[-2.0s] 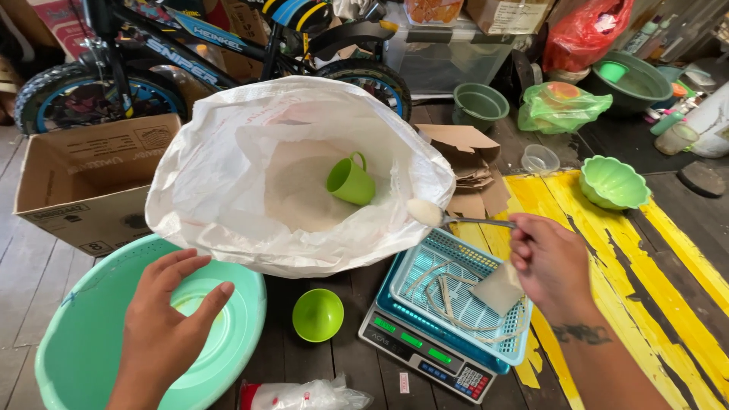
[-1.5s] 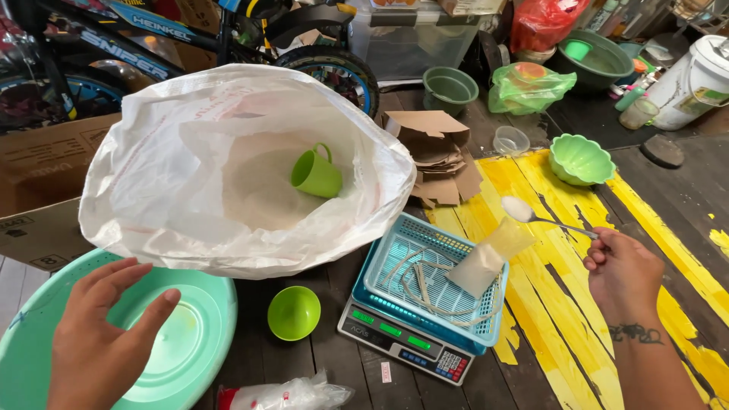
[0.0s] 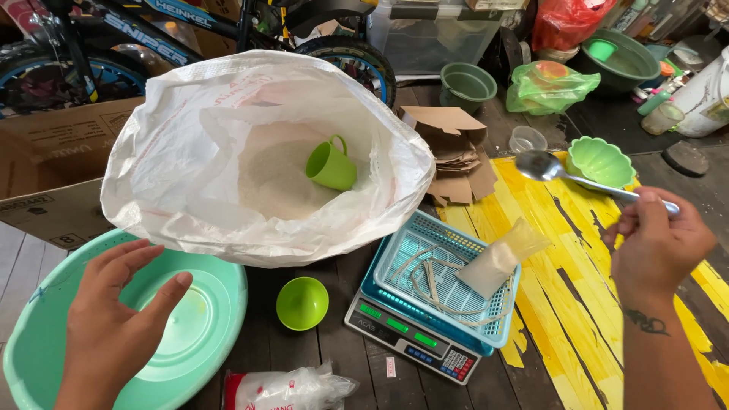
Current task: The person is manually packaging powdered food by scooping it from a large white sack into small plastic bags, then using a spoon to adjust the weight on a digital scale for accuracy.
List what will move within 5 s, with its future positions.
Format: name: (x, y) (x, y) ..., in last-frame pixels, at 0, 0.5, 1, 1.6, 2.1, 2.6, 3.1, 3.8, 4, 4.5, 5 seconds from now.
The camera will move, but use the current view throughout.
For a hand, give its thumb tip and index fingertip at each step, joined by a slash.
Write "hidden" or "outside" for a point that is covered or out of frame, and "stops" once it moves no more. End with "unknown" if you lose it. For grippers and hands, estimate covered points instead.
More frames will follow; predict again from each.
metal spoon: (581, 180) (314, 175) (321, 177) (336, 167) (388, 187) (549, 215) (586, 231) (559, 244) (557, 237) (590, 190) (312, 184)
left hand: (183, 279)/(164, 252) (192, 279)/(173, 251) (194, 278)/(178, 250) (197, 279)/(181, 252) (196, 279)/(179, 252) (185, 280)/(166, 253) (180, 278)/(158, 254) (178, 278)/(155, 254) (177, 278)/(155, 254) (179, 279)/(158, 253) (193, 279)/(172, 251)
right hand: (644, 195)/(636, 190) (333, 170)/(329, 185) (355, 172)/(347, 174) (384, 171)/(373, 164) (444, 189)/(438, 183) (614, 227)/(608, 224) (634, 250)/(632, 247) (597, 251)/(594, 248) (592, 237)/(586, 239) (643, 214)/(641, 208) (331, 183)/(325, 197)

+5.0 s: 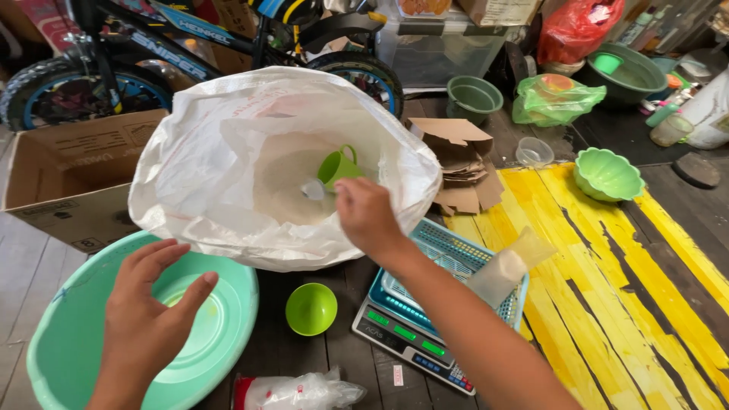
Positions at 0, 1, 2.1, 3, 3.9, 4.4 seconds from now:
metal spoon: (323, 190) (338, 178) (431, 189) (582, 247) (596, 207) (444, 165)
left hand: (210, 278)/(190, 251) (213, 278)/(196, 249) (214, 277)/(197, 250) (204, 276)/(179, 245) (200, 277)/(176, 249) (202, 280)/(180, 252)
right hand: (342, 189)/(335, 203) (382, 188)/(372, 178) (495, 196)/(485, 191) (627, 273)/(622, 264) (649, 218)/(634, 219) (508, 174)/(493, 170)

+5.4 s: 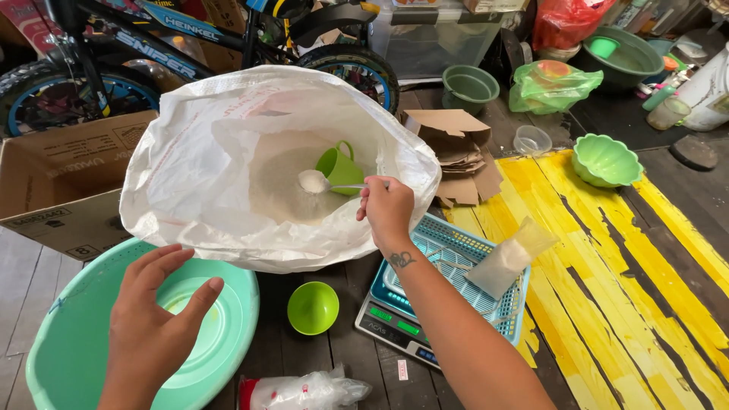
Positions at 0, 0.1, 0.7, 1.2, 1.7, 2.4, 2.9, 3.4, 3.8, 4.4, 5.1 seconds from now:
metal spoon: (335, 186) (335, 183) (357, 171) (436, 206) (569, 222) (573, 242) (603, 214) (460, 179) (307, 192) (336, 184) (412, 196)
left hand: (214, 283)/(195, 254) (216, 284)/(197, 255) (218, 284)/(198, 255) (216, 284)/(197, 255) (206, 283)/(183, 255) (203, 283)/(177, 255) (200, 285)/(176, 259) (207, 285)/(184, 258) (211, 284)/(190, 255) stops
right hand: (377, 189)/(362, 182) (376, 187)/(364, 180) (405, 179)/(395, 169) (494, 207)/(488, 203) (627, 240)/(619, 234) (613, 251)/(609, 247) (649, 221)/(637, 222) (521, 188)/(504, 183) (322, 198)/(325, 214) (372, 185)/(358, 180) (467, 195)/(456, 192)

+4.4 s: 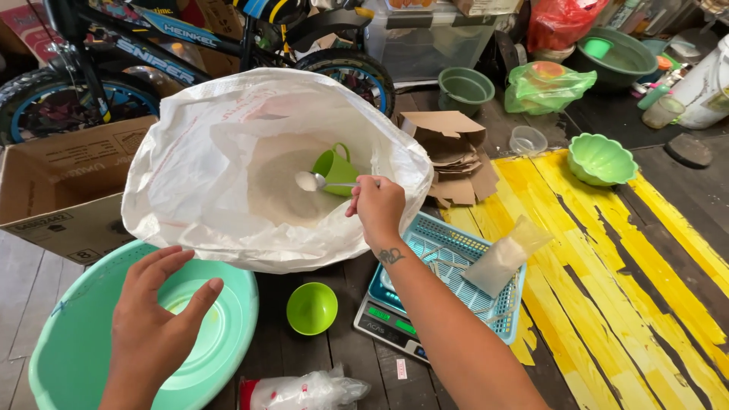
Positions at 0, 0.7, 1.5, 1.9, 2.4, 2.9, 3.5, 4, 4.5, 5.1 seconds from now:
metal spoon: (331, 184) (407, 195) (586, 229) (573, 233) (588, 216) (607, 176) (470, 165) (555, 232) (566, 225) (554, 242)
left hand: (214, 285)/(195, 257) (213, 282)/(193, 255) (203, 282)/(176, 254) (201, 278)/(173, 254) (201, 282)/(174, 256) (201, 283)/(175, 257) (203, 284)/(179, 258) (201, 288)/(177, 263) (208, 282)/(187, 260) (209, 285)/(188, 261)
right hand: (366, 186)/(353, 181) (459, 193)/(448, 191) (635, 247)/(625, 240) (613, 242)/(606, 239) (626, 223)/(613, 222) (658, 190)/(648, 184) (526, 173)/(514, 169) (585, 225)/(579, 231) (597, 220)/(590, 223) (596, 250)/(585, 242)

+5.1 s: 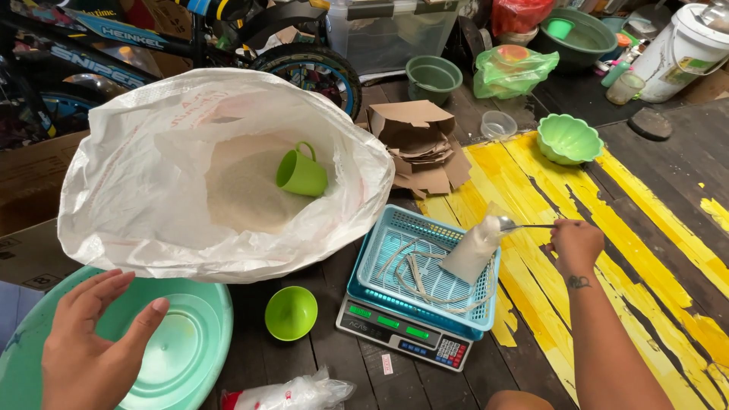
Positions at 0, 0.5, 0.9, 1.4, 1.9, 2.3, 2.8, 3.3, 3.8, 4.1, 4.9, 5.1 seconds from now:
metal spoon: (522, 225) (529, 226) (533, 226) (542, 214) (453, 199) (340, 175) (310, 191) (302, 319) stops
small clear bag of powder: (475, 248) (475, 248) (475, 248) (475, 248) (475, 248) (475, 248) (475, 248) (475, 248) (475, 248) (475, 248) (463, 236) (442, 242)
left hand: (160, 304)/(135, 280) (161, 305)/(136, 280) (162, 304)/(137, 279) (164, 305)/(138, 278) (165, 306)/(140, 278) (160, 308)/(137, 281) (165, 310)/(140, 283) (188, 292)/(163, 269) (198, 281)/(187, 260) (183, 269)/(181, 274) (180, 296)/(175, 287) (260, 334)/(263, 310)
right hand: (563, 229)/(553, 222) (571, 231)/(565, 226) (573, 233)/(569, 228) (591, 224)/(589, 220) (513, 181)/(514, 188) (397, 159)/(394, 160) (353, 190)/(342, 189) (319, 321)/(311, 318) (358, 269)/(361, 263) (530, 216)/(512, 197) (489, 211)/(491, 206) (475, 232)/(478, 233)

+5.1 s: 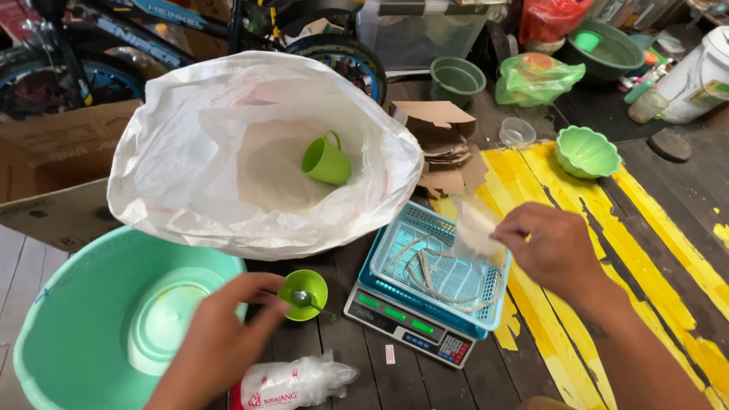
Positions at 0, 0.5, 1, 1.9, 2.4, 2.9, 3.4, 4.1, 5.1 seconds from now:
small clear bag of powder: (476, 230) (340, 378) (339, 357) (329, 382) (331, 380) (327, 380) (330, 383) (325, 380) (320, 384)
red and white pack of plastic bags: (293, 384) (293, 384) (285, 405) outside stops
left hand: (283, 308)/(287, 287) (321, 381)/(335, 327) outside/(292, 365) (312, 376)/(317, 370) (310, 383)/(315, 386) (310, 383)/(313, 366) (317, 388)/(318, 385) (318, 363)/(317, 372) (281, 363)/(267, 357)
right hand: (493, 232)/(496, 234) (356, 367)/(369, 374) (355, 362)/(356, 372) (356, 390)/(364, 386) (358, 388)/(361, 374) (357, 378)/(359, 380) outside/(354, 345) (335, 366)/(333, 351) (339, 361)/(333, 365)

